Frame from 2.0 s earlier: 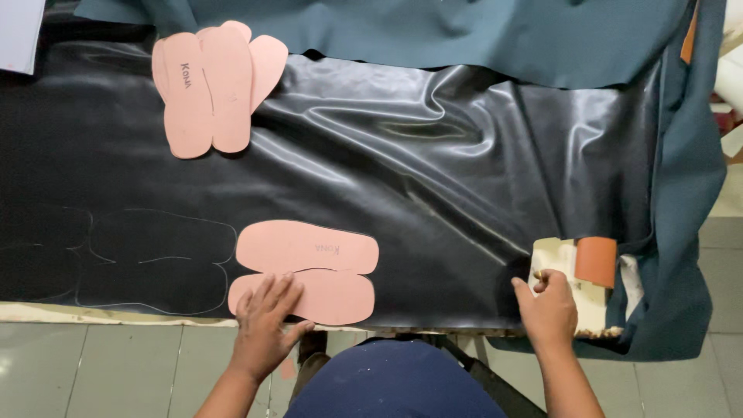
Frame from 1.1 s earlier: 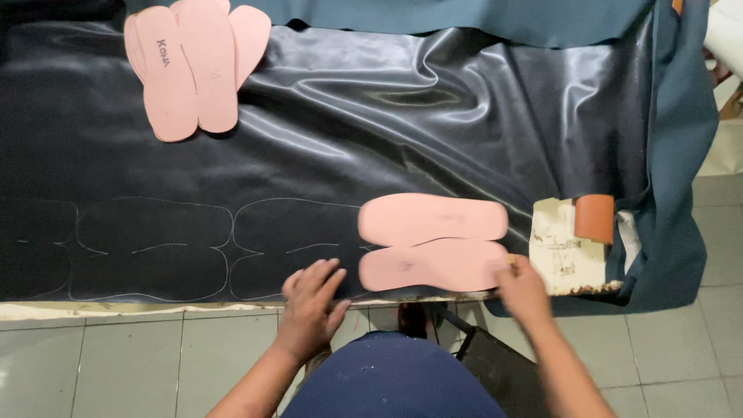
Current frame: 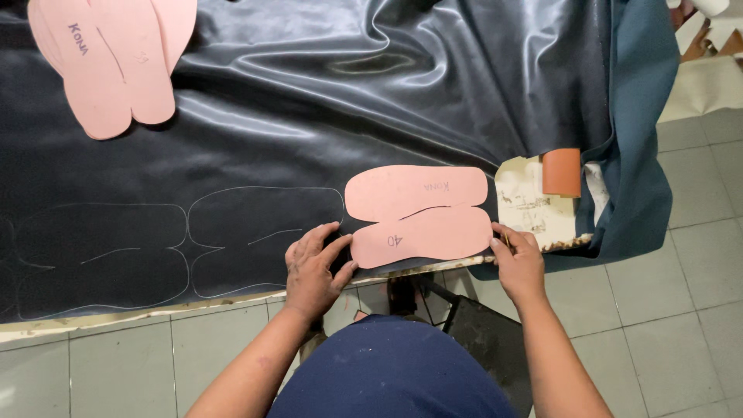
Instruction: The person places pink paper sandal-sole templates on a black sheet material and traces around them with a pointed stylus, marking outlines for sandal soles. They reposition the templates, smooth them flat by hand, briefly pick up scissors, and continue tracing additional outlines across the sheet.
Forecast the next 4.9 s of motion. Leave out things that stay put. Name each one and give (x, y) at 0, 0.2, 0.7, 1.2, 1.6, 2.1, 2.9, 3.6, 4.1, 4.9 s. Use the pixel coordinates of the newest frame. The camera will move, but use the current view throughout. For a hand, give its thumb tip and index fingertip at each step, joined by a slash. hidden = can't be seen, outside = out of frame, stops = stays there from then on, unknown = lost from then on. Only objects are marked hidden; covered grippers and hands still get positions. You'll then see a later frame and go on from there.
left hand: (354, 266)/(349, 239) (356, 266)/(347, 236) (356, 269)/(350, 245) (356, 270)/(352, 247) (356, 270)/(352, 247) (357, 269)/(354, 248) (357, 270)/(353, 248) (403, 281)/(397, 247) (401, 295)/(403, 266) (394, 275)/(398, 251)
right hand: (492, 242)/(494, 227) (492, 240)/(494, 225) (493, 240)/(494, 224) (493, 241)/(494, 226) (495, 240)/(495, 225) (495, 238)/(496, 225) (495, 239)/(496, 225) (403, 219)/(398, 216) (361, 231)/(360, 229) (345, 185)/(345, 181)

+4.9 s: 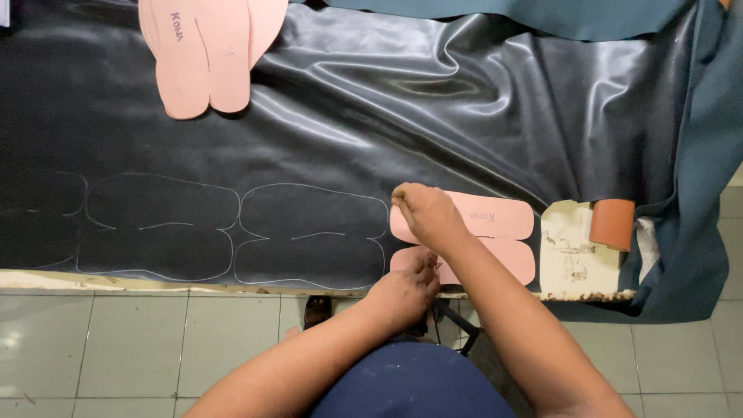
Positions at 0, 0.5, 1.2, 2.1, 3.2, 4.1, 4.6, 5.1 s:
thin gold pointed stylus: hidden (513, 195) (533, 242) hidden hidden (474, 239) (511, 252) (544, 265)
left hand: (426, 294)/(434, 272) (424, 290)/(437, 262) (424, 290)/(440, 262) (439, 268)/(440, 274) (416, 312)/(423, 286) (416, 312)/(432, 272) (423, 296)/(442, 267) (473, 320)/(461, 310)
right hand: (396, 199)/(396, 195) (509, 191)/(508, 190) (531, 242)/(528, 238) (474, 302)/(473, 290) (435, 265)/(434, 261) (462, 236)/(460, 235) (484, 237)/(484, 235) (531, 264)/(542, 249)

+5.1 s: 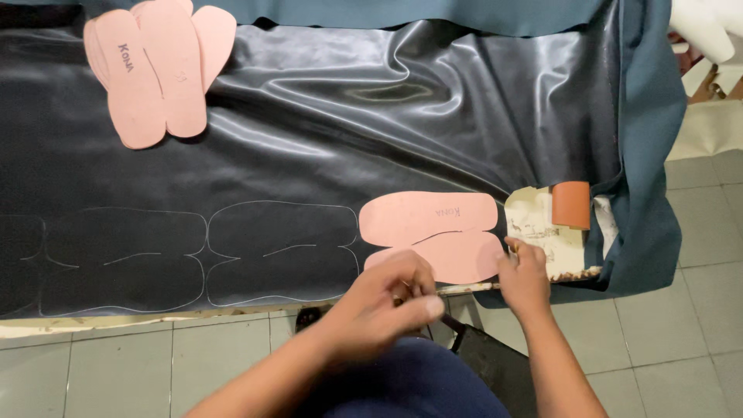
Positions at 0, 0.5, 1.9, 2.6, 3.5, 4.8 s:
pink paper double-sole template marked 40: (431, 237) (428, 246) (325, 252) (324, 253) (323, 252) (282, 241)
thin gold pointed stylus: (513, 252) hidden (525, 224) (524, 227) (522, 227) (485, 248)
left hand: (434, 313)/(425, 304) outside (264, 283)/(271, 277) (263, 283)/(271, 277) (263, 285)/(271, 279) (223, 291)/(231, 282)
right hand: (500, 253)/(510, 237) (483, 259)/(505, 247) (512, 220)/(514, 216) (508, 219)/(512, 217) (507, 221)/(510, 220) (464, 244)/(467, 240)

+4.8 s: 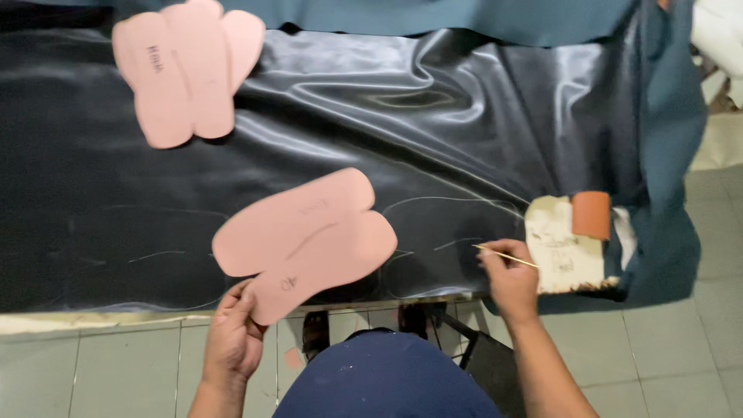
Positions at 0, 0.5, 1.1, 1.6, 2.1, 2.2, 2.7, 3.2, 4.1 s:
pink paper double-sole template marked 40: (306, 244) (197, 252) (198, 253) (196, 252) (197, 251) (198, 252) (86, 226) (59, 225) (47, 222)
thin gold pointed stylus: (506, 255) (406, 243) (400, 242) (406, 281) (401, 282) (401, 281) (296, 253) (248, 245) (245, 294)
left hand: (245, 292)/(252, 282) (146, 304)/(153, 296) (146, 304)/(155, 296) (145, 303)/(154, 294) (146, 304)/(155, 296) (146, 305)/(154, 297) (41, 293)/(48, 285) outside/(6, 265) outside
right hand: (485, 251)/(488, 247) (387, 238)/(391, 235) (383, 237)/(386, 235) (386, 276)/(391, 275) (384, 280)/(385, 277) (383, 279)/(385, 275) (279, 257)/(278, 254) (234, 238)/(241, 237) (231, 286)/(238, 285)

